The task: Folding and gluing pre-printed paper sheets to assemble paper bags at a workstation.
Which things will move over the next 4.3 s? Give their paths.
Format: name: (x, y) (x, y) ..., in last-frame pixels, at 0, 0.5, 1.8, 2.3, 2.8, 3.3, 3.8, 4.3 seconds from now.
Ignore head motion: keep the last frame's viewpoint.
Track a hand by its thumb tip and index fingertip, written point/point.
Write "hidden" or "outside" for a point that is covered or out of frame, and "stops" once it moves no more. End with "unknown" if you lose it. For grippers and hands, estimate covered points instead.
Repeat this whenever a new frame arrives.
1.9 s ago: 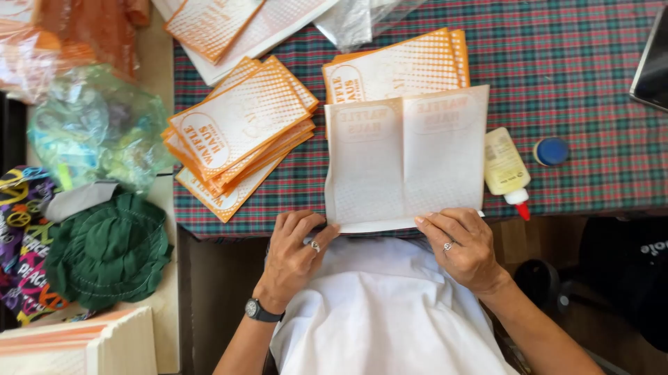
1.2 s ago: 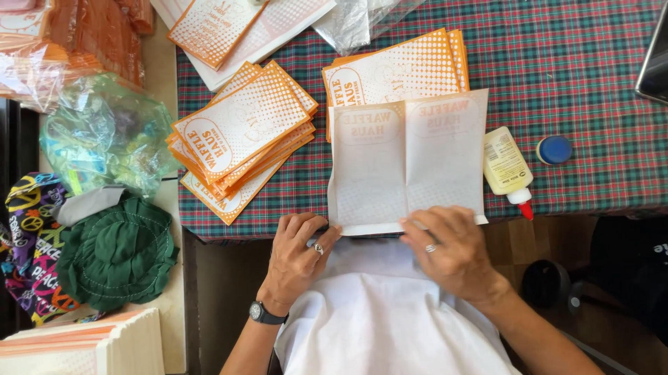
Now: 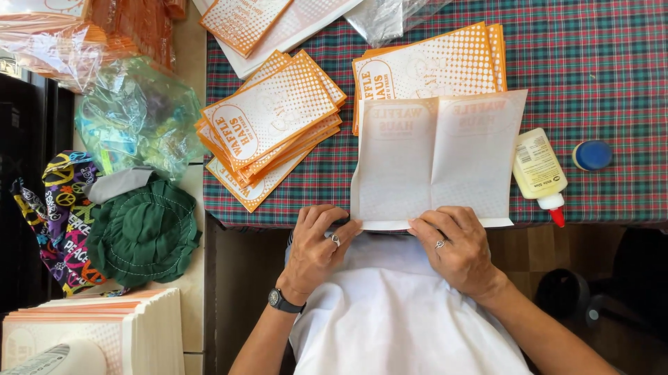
left hand: (357, 224)/(359, 223) (357, 223)/(359, 223) (359, 216)/(355, 221) (357, 215)/(353, 220) (359, 220)/(378, 224) stops
right hand: (413, 223)/(413, 224) (413, 218)/(415, 223) (413, 218)/(414, 217) (414, 219)/(413, 217) (413, 218)/(414, 216) (417, 215)/(385, 216) (451, 226)/(421, 222) (468, 228)/(440, 221)

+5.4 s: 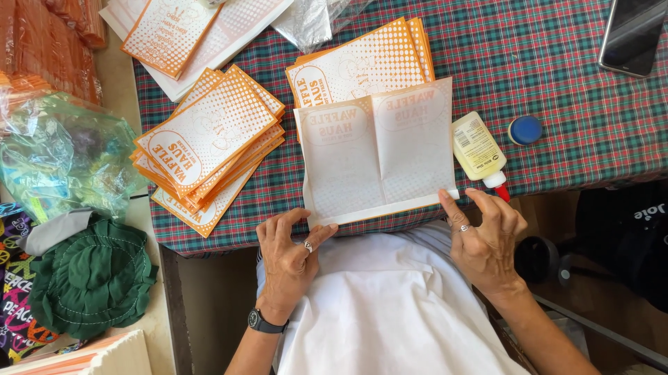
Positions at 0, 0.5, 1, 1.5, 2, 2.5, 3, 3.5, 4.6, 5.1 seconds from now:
orange and white printed paper bag sheet: (379, 154) (378, 153) (376, 152) (375, 153) (378, 153) (375, 155) (343, 153) (324, 154) stops
left hand: (317, 228)/(336, 227) (318, 227)/(337, 225) (310, 228)/(328, 225) (299, 227)/(314, 220) (313, 225)/(317, 220) (313, 225)/(313, 217) (347, 213)/(371, 208) (377, 228)/(382, 201) (374, 208)/(372, 210) (372, 208)/(370, 212)
right hand: (456, 214)/(440, 197) (422, 225)/(401, 215) (378, 226)/(348, 222) (363, 221)/(308, 223) (433, 222)/(401, 212) (435, 193)/(449, 168) (404, 117)/(399, 104) (398, 228)/(400, 211) (406, 218)/(389, 218) (394, 204)/(397, 201)

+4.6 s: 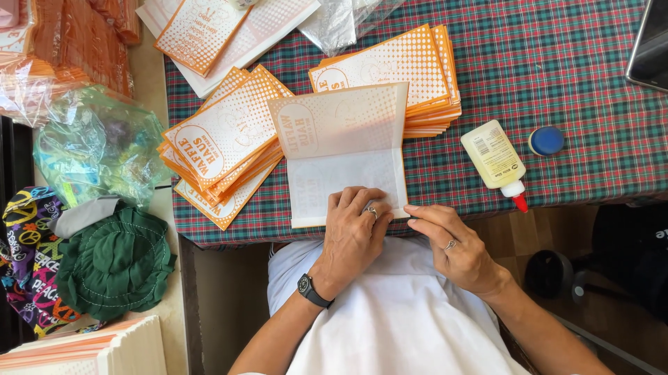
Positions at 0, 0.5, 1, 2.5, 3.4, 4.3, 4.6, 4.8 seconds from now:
glue bottle with red nozzle: (495, 160) (495, 160) (495, 160) (495, 160) (495, 160) (492, 165) (495, 149) (455, 156)
left hand: (390, 212)/(387, 213) (387, 212)/(385, 216) (392, 213)/(383, 214) (382, 215)/(374, 211) (290, 221)/(301, 212) (375, 194)/(375, 186) (386, 220)/(375, 182) (383, 228)/(375, 185)
right hand: (421, 223)/(405, 223) (409, 209)/(413, 206) (407, 208)/(412, 203) (421, 234)/(397, 227) (427, 229)/(398, 219) (489, 180)/(506, 149) (480, 170)/(519, 133) (450, 169)/(473, 146)

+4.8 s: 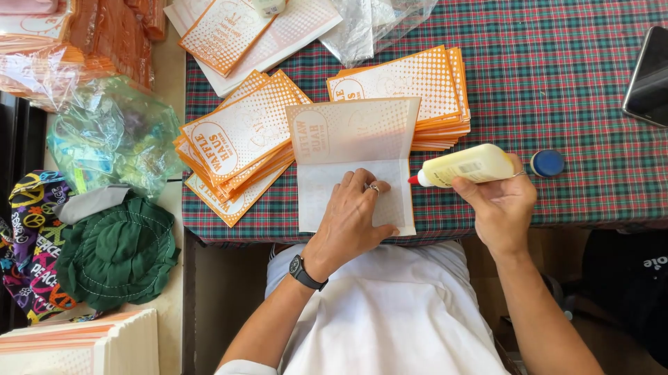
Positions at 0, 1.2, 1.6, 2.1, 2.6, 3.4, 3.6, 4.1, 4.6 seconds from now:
orange and white printed paper bag sheet: (353, 162) (352, 162) (352, 160) (352, 161) (349, 163) (356, 186) stops
glue bottle with red nozzle: (464, 168) (488, 201) (458, 209) (362, 220) (456, 168) (496, 159) stops
left hand: (390, 233)/(385, 190) (394, 221)/(386, 187) (383, 222)/(385, 187) (365, 188)/(373, 191) (374, 196)/(381, 194) (350, 195)/(366, 189) (346, 213)/(360, 208) (358, 219)/(367, 215) (360, 216)/(367, 213)
right hand: (458, 180)/(482, 159) (485, 211)/(502, 191) (455, 219)/(471, 202) (350, 232)/(362, 213) (460, 176)/(476, 141) (512, 151)/(538, 132) (448, 197)/(448, 195) (407, 215)/(401, 219) (408, 212)/(401, 213)

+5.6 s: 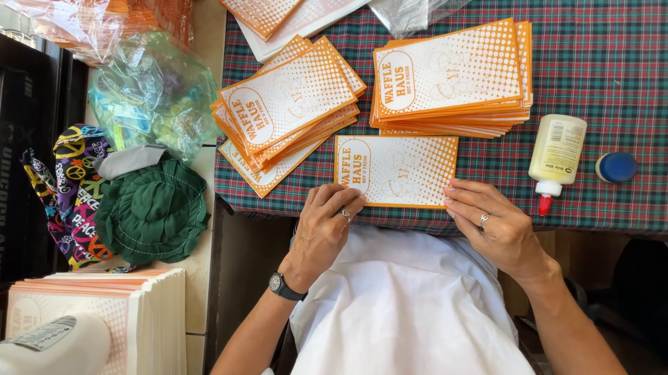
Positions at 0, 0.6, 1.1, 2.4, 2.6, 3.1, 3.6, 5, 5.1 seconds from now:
orange and white printed paper bag sheet: (395, 171) (396, 171) (396, 172) (400, 182) stops
left hand: (354, 202)/(364, 198) (344, 199)/(356, 196) (345, 203)/(355, 198) (352, 209)/(360, 207) (350, 212)/(360, 206) (351, 214)/(362, 205) (355, 217)/(364, 211) (359, 207)/(356, 207) (360, 207)/(357, 208)
right hand: (446, 206)/(441, 203) (449, 205)/(443, 202) (449, 206)/(443, 204) (448, 222)/(445, 218) (451, 221)/(447, 220) (454, 222)/(450, 220) (448, 224)/(447, 219) (457, 209)/(452, 201) (449, 208)/(446, 185)

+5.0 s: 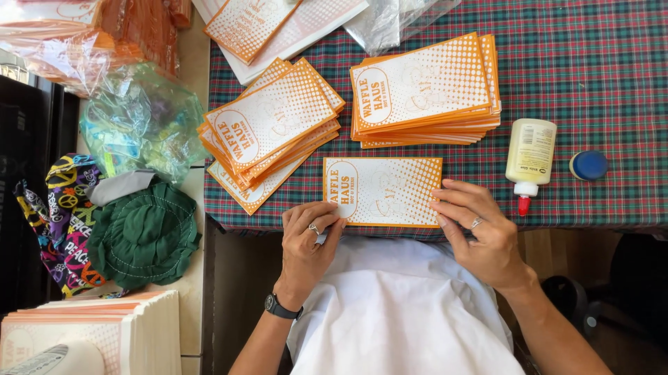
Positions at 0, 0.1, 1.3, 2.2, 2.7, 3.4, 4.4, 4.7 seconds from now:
orange and white printed paper bag sheet: (381, 192) (381, 192) (379, 194) (379, 196) (366, 207) (273, 111) stops
orange and white printed paper bag sheet: (421, 82) (421, 82) (421, 82) (421, 82) (419, 90) (399, 187) (404, 182) (407, 181)
left hand: (343, 217)/(340, 217) (344, 217)/(341, 218) (414, 189)/(421, 164) (368, 245)/(328, 158) (338, 213)/(372, 187) (389, 222)/(390, 192) (377, 222)/(371, 202) (359, 200)/(368, 199)
right hand: (436, 214)/(430, 206) (428, 213)/(424, 191) (421, 226)/(429, 165) (457, 230)/(450, 163) (446, 129)/(433, 116) (474, 225)/(458, 184) (478, 199)/(440, 177) (476, 194)/(446, 173)

